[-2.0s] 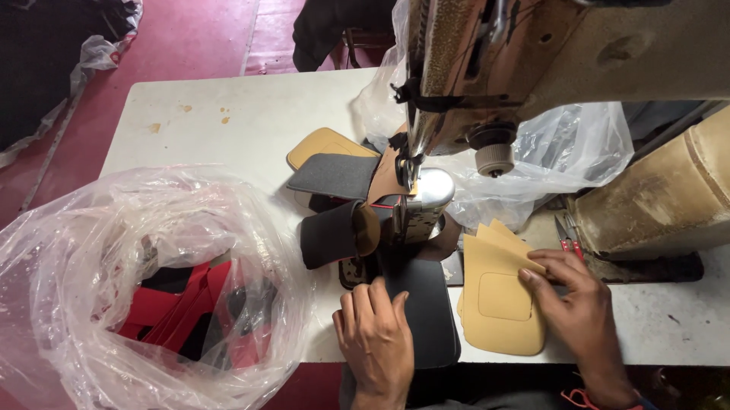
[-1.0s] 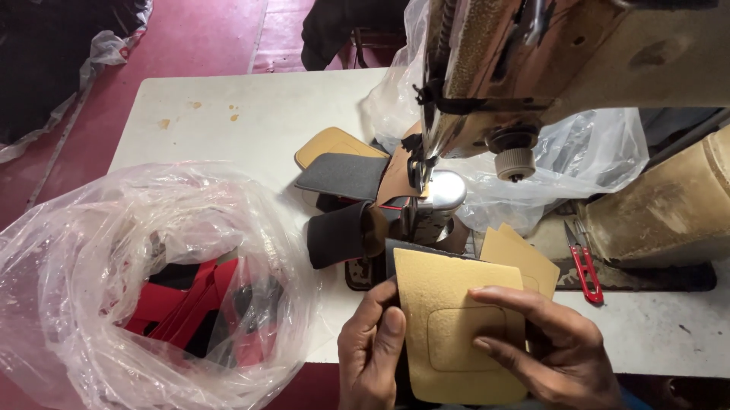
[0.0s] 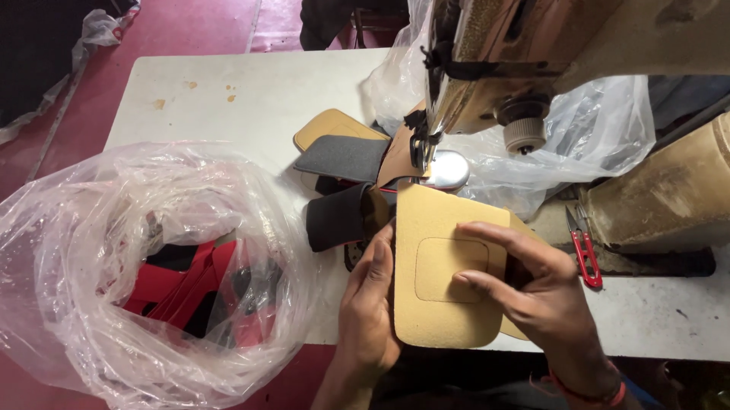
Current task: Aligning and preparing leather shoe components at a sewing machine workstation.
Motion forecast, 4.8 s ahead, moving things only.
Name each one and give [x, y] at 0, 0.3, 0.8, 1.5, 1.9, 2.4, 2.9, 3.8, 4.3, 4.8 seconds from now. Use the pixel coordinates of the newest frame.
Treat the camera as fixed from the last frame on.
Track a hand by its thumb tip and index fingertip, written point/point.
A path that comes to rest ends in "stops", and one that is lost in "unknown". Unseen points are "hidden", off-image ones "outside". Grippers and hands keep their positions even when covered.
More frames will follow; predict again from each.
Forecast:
tan leather piece with stitched square: [449, 268] [437, 257] [427, 260] [424, 263] [391, 260] [385, 263] [386, 250] [382, 234] [376, 223] [376, 220]
left hand: [377, 245]/[413, 215] [401, 264]/[408, 215] [399, 265]/[397, 217] [401, 274]/[392, 215] [367, 274]/[344, 215] [364, 283]/[356, 230] [378, 249]/[383, 224] [374, 237]/[377, 207] [367, 223]/[372, 193] [367, 221]/[371, 192]
right hand: [462, 285]/[463, 231] [450, 284]/[443, 215] [439, 287]/[435, 222] [441, 283]/[450, 213] [439, 313]/[431, 265] [443, 309]/[434, 279] [435, 305]/[427, 273] [692, 247]/[672, 253] unknown

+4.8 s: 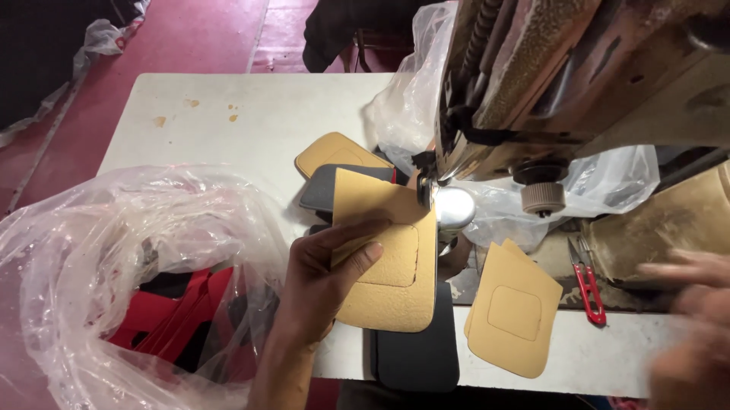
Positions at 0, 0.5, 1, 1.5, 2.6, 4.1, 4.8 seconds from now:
tan leather piece with stitched square: [386, 252] [386, 239] [382, 217] [381, 190] [367, 214] [360, 195] [377, 247]
left hand: [377, 253]/[381, 223] [380, 237]/[386, 209] [376, 254]/[383, 228] [378, 224]/[385, 200] [375, 238]/[376, 212] [334, 225]/[322, 203] [403, 321]/[398, 294]
right hand: [703, 316]/[655, 277] [438, 241]/[422, 240] [435, 241]/[422, 241] [431, 246]/[417, 241] [457, 257]/[439, 252] [435, 235]/[415, 240] [426, 246]/[411, 240]

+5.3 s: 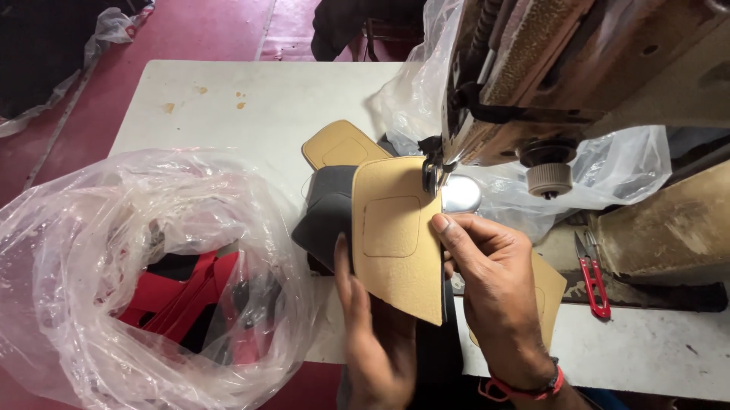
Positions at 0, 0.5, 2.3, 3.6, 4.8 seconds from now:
tan leather piece with stitched square: [397, 233] [389, 205] [392, 178] [404, 173] [404, 173]
tan leather piece with stitched square: [543, 294] [543, 294] [543, 294] [565, 294] [429, 292]
black lining piece: [433, 342] [433, 342] [433, 342] [407, 323] hidden
left hand: [368, 284]/[356, 240] [371, 251]/[369, 223] [374, 208]/[328, 165] [384, 314]/[347, 260] [350, 263]/[401, 252]
right hand: [439, 226]/[426, 225] [443, 225]/[427, 226] outside [598, 329]/[605, 300] [450, 301]/[434, 269]

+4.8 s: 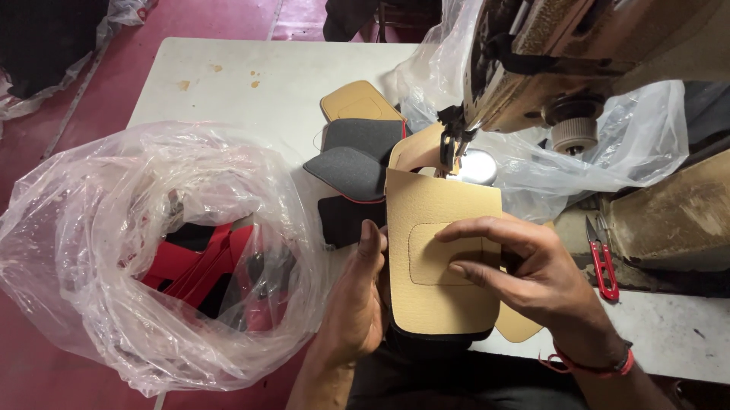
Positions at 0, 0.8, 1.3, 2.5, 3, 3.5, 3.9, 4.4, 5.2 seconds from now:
tan leather piece with stitched square: [445, 253] [449, 257] [448, 257] [421, 262] [404, 225] [399, 206] [398, 197] [405, 191] [397, 146]
left hand: [360, 234]/[410, 228] [433, 278]/[432, 235] [433, 277]/[434, 236] [404, 293]/[420, 250] [385, 251]/[398, 206] [381, 228]/[394, 184] [378, 219]/[393, 173] [385, 210]/[400, 172] [386, 163]/[403, 140]
right hand: [459, 275]/[443, 243] [461, 287]/[448, 256] [461, 286]/[447, 248] [468, 260]/[452, 236] [453, 206]/[437, 214] [444, 201]/[428, 197] [718, 272]/[717, 273] [544, 239]/[531, 200] [447, 193]/[432, 194]

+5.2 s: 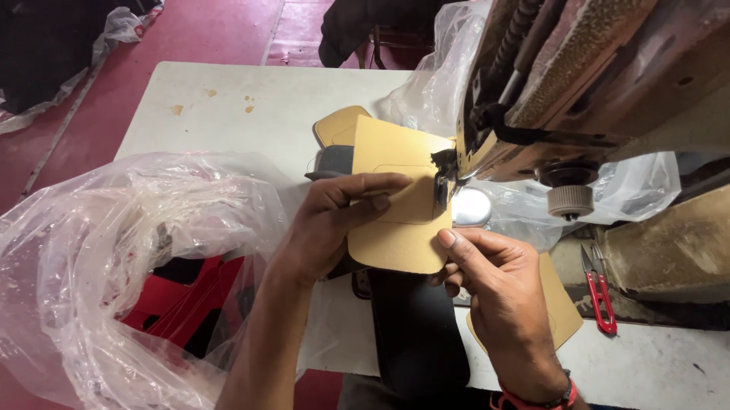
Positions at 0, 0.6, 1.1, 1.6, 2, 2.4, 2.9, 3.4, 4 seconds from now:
tan leather piece with stitched square: [399, 196] [400, 179] [396, 175] [378, 209] [375, 218] [375, 208] [378, 191] [379, 217] [393, 241]
left hand: [387, 206]/[403, 183] [383, 188]/[402, 170] [383, 188]/[402, 167] [373, 234]/[371, 205] [378, 246]/[375, 212] [384, 236]/[366, 198] [332, 216]/[330, 194] [340, 255]/[340, 232] [412, 315]/[406, 274]
right hand: [448, 239]/[432, 238] [446, 234]/[434, 237] [447, 227]/[436, 234] [450, 235]/[433, 234] [441, 253]/[433, 236] [444, 244]/[429, 247] [444, 228]/[431, 236] [451, 226]/[434, 240] [451, 235]/[434, 234]

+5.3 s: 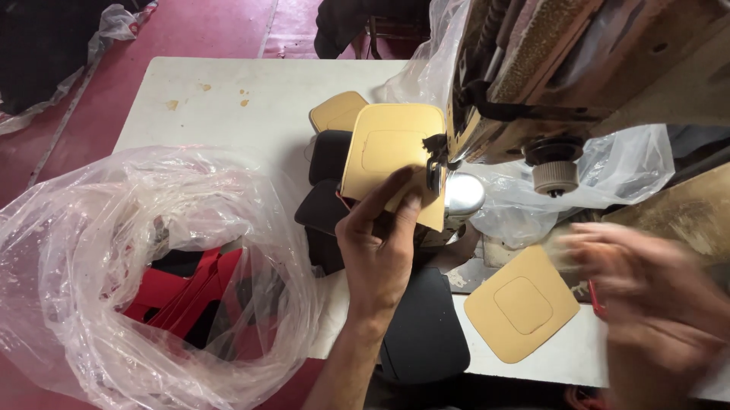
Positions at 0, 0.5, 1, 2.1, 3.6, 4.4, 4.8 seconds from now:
tan leather piece with stitched square: [394, 157] [395, 129] [389, 152] stops
tan leather piece with stitched square: [521, 304] [521, 304] [521, 304] [533, 293] [551, 343] [436, 302] [437, 307]
left hand: [417, 201]/[412, 170] [432, 167]/[423, 137] [406, 238]/[373, 208] [419, 322]/[398, 315] [413, 315]/[392, 276] [361, 272]/[402, 254] [414, 297]/[413, 252]

